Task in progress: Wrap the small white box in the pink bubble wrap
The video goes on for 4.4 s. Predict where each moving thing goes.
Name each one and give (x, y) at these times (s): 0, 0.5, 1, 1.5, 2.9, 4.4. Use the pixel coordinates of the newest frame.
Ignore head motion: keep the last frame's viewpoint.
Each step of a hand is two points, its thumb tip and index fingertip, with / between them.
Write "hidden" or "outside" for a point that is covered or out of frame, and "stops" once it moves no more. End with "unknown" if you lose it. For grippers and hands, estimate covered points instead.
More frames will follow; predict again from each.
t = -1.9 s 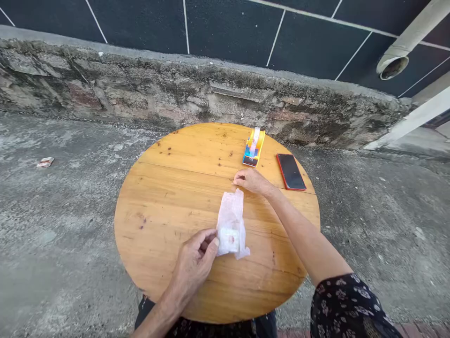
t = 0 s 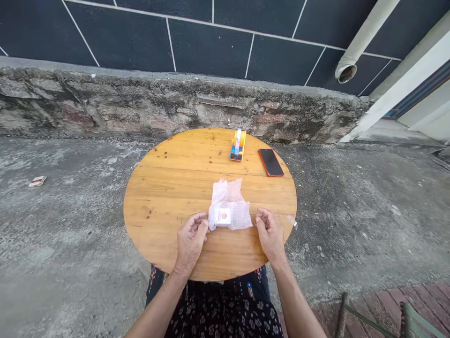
pink bubble wrap sheet: (229, 206) (229, 206) (223, 205) (220, 205) (221, 225) (220, 216)
left hand: (208, 220)/(207, 216) (207, 207)/(205, 208) (196, 211)/(195, 207) (194, 210)/(194, 209) (193, 213)/(194, 212) (195, 201)/(194, 205)
right hand: (258, 219)/(258, 210) (257, 220)/(256, 212) (258, 218)/(256, 212) (239, 211)/(235, 199) (253, 222)/(250, 214) (247, 192)/(251, 178)

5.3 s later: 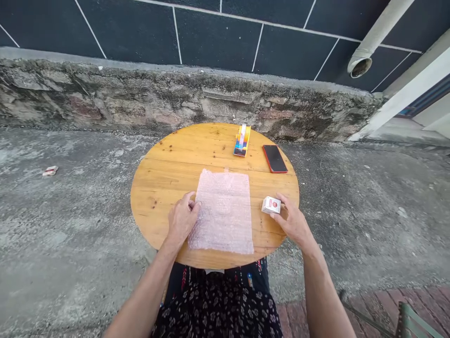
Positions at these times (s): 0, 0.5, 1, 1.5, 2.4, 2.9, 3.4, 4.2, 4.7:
left hand: (198, 203)/(195, 194) (196, 204)/(197, 195) (198, 204)/(200, 196) (212, 222)/(216, 212) (220, 212)/(221, 198) (220, 203)/(226, 191) (222, 205)/(225, 191) (222, 205)/(225, 192) (195, 206)/(195, 192)
right hand: (274, 212)/(278, 194) (230, 232)/(223, 221) (240, 225)/(234, 217) (227, 218)/(228, 201) (234, 206)/(235, 192) (233, 202)/(229, 189) (232, 194)/(234, 182) (235, 214)/(234, 199) (230, 213)/(229, 199)

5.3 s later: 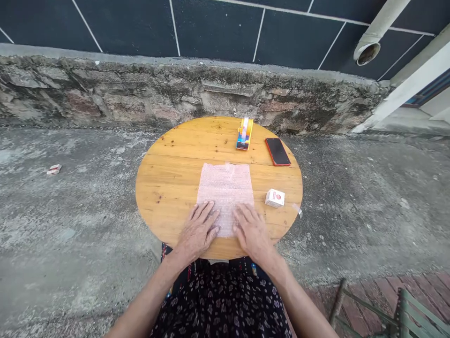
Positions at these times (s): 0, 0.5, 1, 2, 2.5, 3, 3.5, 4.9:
small white box: (275, 198) (275, 198) (258, 195) (226, 199) stops
pink bubble wrap sheet: (225, 199) (225, 199) (225, 199) (225, 199) (225, 199) (225, 199) (225, 199) (229, 187)
left hand: (217, 227)/(220, 212) (210, 224)/(213, 209) (201, 219)/(206, 214) (203, 220)/(208, 214) (203, 219)/(208, 214) (203, 219)/(208, 214) (203, 220)/(208, 214) (221, 198)/(221, 201)
right hand: (238, 226)/(234, 211) (288, 214)/(292, 199) (258, 203)/(261, 187) (227, 207)/(225, 191) (227, 207)/(225, 192) (228, 206)/(225, 191) (237, 218)/(234, 212) (240, 198)/(239, 198)

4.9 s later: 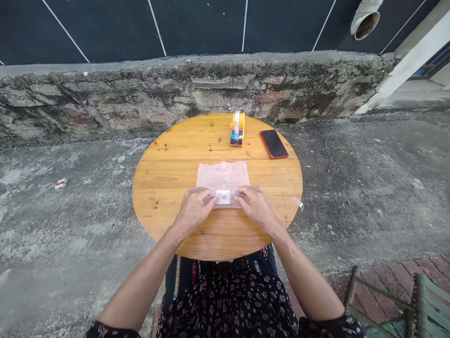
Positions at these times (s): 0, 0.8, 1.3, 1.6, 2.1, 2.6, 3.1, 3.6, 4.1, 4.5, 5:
left hand: (215, 198)/(216, 201) (211, 216)/(214, 218) (212, 222)/(216, 224) (212, 221)/(215, 223) (217, 195)/(220, 196) (216, 189)/(218, 189) (215, 189)/(217, 190) (214, 190)/(216, 191) (214, 190)/(216, 188) (213, 189)/(215, 185) (187, 203)/(182, 196)
right hand: (235, 197)/(234, 196) (242, 191)/(239, 186) (228, 199)/(219, 185) (228, 200)/(220, 184) (239, 197)/(234, 188) (236, 188)/(233, 181) (235, 185)/(233, 178) (234, 206)/(224, 198) (228, 202)/(218, 194) stops

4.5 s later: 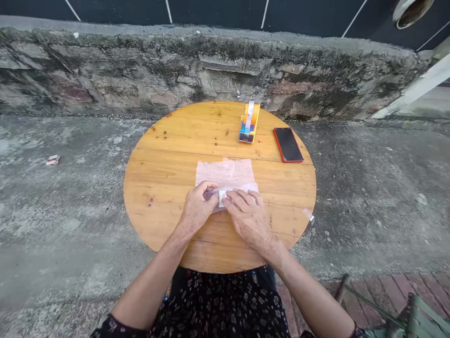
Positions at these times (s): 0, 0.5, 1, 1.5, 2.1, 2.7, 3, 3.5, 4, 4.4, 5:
left hand: (217, 194)/(219, 188) (185, 207)/(181, 197) (204, 215)/(210, 211) (206, 203)/(207, 205) (212, 203)/(210, 202) (219, 198)/(215, 195) (220, 197)/(216, 195) (223, 197)/(221, 196) (219, 199)/(219, 197) (219, 198)/(218, 194) (222, 192)/(220, 191)

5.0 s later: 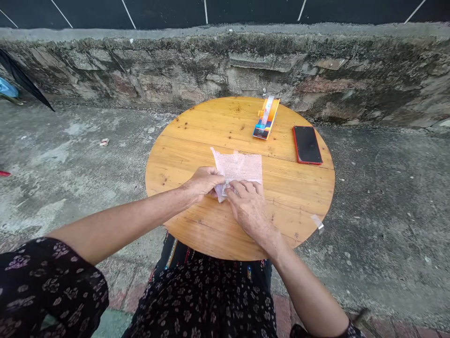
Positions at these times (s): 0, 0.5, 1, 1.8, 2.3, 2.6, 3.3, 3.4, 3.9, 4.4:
left hand: (225, 181)/(224, 180) (228, 182)/(231, 185) (230, 190)/(233, 188) (223, 196)/(232, 192) (226, 198)/(234, 195) (226, 198)/(234, 195) (227, 197)/(231, 197) (227, 197)/(231, 198) stops
right hand: (231, 196)/(225, 192) (234, 200)/(225, 191) (242, 198)/(230, 189) (239, 199)/(228, 194) (273, 194)/(267, 188) (257, 197)/(249, 191) (263, 194)/(261, 190) (264, 195)/(265, 194) (254, 193)/(259, 198) (250, 192)/(256, 201)

